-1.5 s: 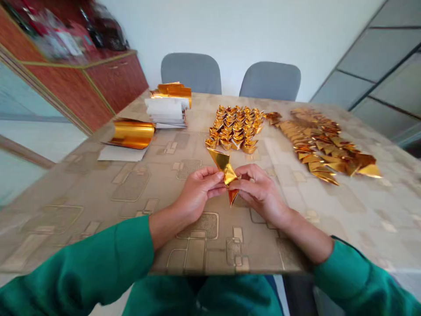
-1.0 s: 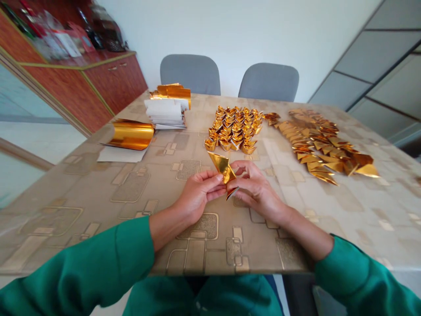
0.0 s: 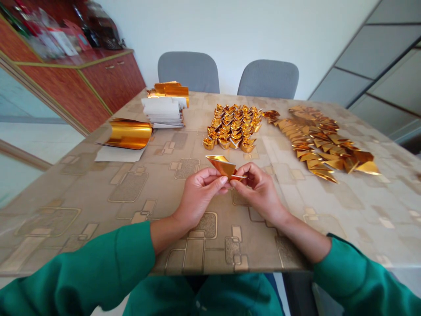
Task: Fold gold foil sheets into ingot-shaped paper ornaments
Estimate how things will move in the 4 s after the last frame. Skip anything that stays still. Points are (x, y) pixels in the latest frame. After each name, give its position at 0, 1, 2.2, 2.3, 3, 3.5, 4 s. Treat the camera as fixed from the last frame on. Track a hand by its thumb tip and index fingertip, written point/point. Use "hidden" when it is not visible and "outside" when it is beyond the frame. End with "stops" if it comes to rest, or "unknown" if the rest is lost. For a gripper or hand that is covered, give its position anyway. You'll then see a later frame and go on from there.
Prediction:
left hand: (231, 177)/(227, 177) (230, 175)/(227, 174) (229, 176)/(227, 176) (230, 177)/(227, 177) (222, 169)/(214, 172) (226, 178)/(228, 177) (226, 173)/(218, 176)
right hand: (232, 181)/(238, 181) (234, 176)/(240, 185) (227, 187)/(233, 193) (226, 189)/(231, 194) (235, 178)/(239, 188) (237, 178)/(239, 187) (232, 180)/(231, 176)

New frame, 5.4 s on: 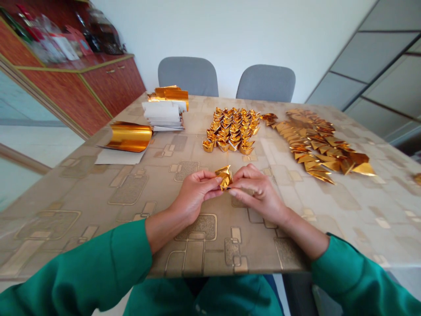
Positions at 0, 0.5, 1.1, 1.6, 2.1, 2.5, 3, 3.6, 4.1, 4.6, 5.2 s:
left hand: (226, 179)/(217, 180) (231, 183)/(225, 182) (232, 186)/(227, 186) (233, 187)/(228, 186) (229, 179)/(221, 181) (234, 186)/(225, 185) (234, 185)/(226, 186) (226, 178)/(219, 179) (224, 176)/(218, 177) (229, 180)/(221, 182) (230, 181)/(222, 182)
right hand: (228, 193)/(227, 193) (233, 181)/(236, 186) (235, 181)/(238, 187) (236, 179)/(239, 187) (234, 181)/(234, 185) (234, 179)/(238, 187) (231, 182)/(235, 188) (240, 175)/(238, 182) (232, 192)/(228, 190) (233, 178)/(241, 185) (236, 177)/(240, 187)

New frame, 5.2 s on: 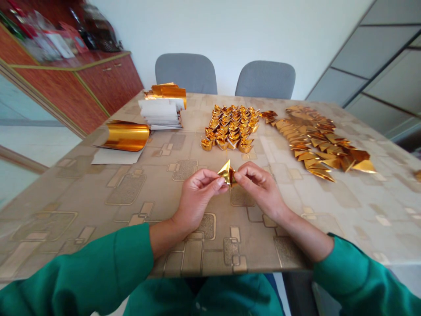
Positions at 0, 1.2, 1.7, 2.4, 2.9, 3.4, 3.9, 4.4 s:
right hand: (235, 176)/(239, 186) (238, 175)/(239, 173) (228, 180)/(237, 183) (233, 176)/(234, 182) (230, 182)/(236, 184) (229, 184)/(238, 186) (234, 176)/(238, 184) (237, 175)/(237, 178)

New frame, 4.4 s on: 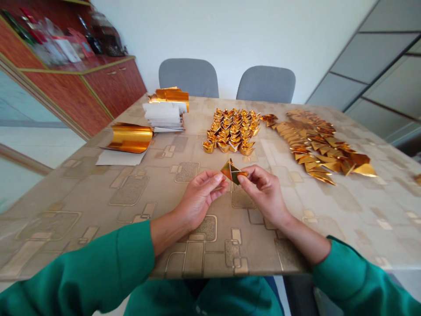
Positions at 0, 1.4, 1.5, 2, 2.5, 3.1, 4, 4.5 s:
folded gold foil ingot: (232, 173) (234, 194) (235, 197) (234, 194) (229, 193) (229, 193) (233, 189) (230, 192)
left hand: (226, 176)/(220, 177) (233, 193)/(234, 193) (232, 194)/(231, 193) (232, 190)/(232, 182) (235, 190)/(228, 183) (231, 193)/(230, 183) (232, 186)/(234, 179) (235, 191)/(233, 185)
right hand: (239, 177)/(238, 180) (243, 187)/(240, 193) (241, 190)/(244, 194) (239, 184)/(247, 194) (235, 184)/(244, 198) (234, 184)/(243, 197) (239, 182)/(245, 191) (235, 184)/(247, 194)

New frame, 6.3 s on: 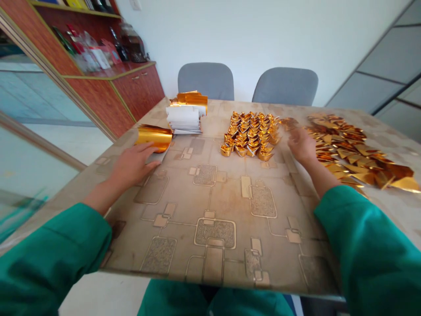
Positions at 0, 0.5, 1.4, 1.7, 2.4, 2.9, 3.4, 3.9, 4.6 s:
gold foil sheet with white back: (155, 138) (153, 143) (167, 147) (251, 171) (242, 202) (246, 193) (242, 190) (242, 189) (243, 193)
left hand: (159, 161)/(160, 151) (150, 144)/(144, 151) (168, 151)/(160, 148) (219, 171)/(217, 160) (229, 198)/(228, 183) (221, 201)/(228, 192) (223, 205)/(231, 190) (224, 205)/(233, 201) (227, 210)/(242, 205)
right hand: (290, 141)/(289, 134) (296, 151)/(298, 143) (275, 170)/(272, 166) (265, 203)/(261, 159) (260, 212)/(249, 213) (260, 196)/(262, 201) (256, 193)/(257, 187) (256, 192)/(257, 182) (257, 212)/(249, 207)

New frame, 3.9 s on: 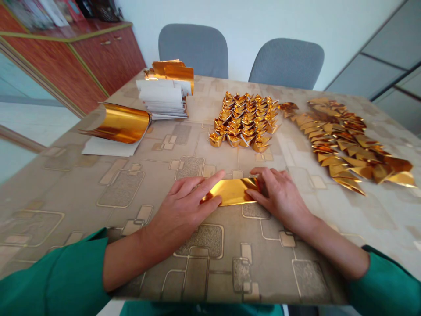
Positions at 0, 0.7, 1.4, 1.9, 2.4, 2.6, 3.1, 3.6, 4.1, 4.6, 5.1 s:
gold foil sheet with white back: (233, 190) (233, 191) (230, 192) (231, 189) (233, 182) (230, 180) (230, 179) (227, 180) (224, 182) (223, 183) (228, 182)
left hand: (212, 206)/(222, 200) (215, 210)/(232, 204) (200, 214)/(210, 207) (206, 212)/(219, 204) (218, 198)/(220, 198) (213, 203)/(215, 199) (209, 193)/(210, 195) (204, 190)/(202, 191) (202, 188)/(198, 189) (199, 186)/(203, 184) (207, 205)/(221, 196)
right hand: (249, 188)/(250, 178) (250, 213)/(240, 207) (247, 213)/(242, 203) (265, 210)/(256, 203) (229, 210)/(229, 198) (221, 199)/(225, 195) (220, 196)/(225, 194) (226, 192)/(230, 198) (227, 190)/(233, 196) (228, 191)/(232, 194) (230, 200)/(227, 198)

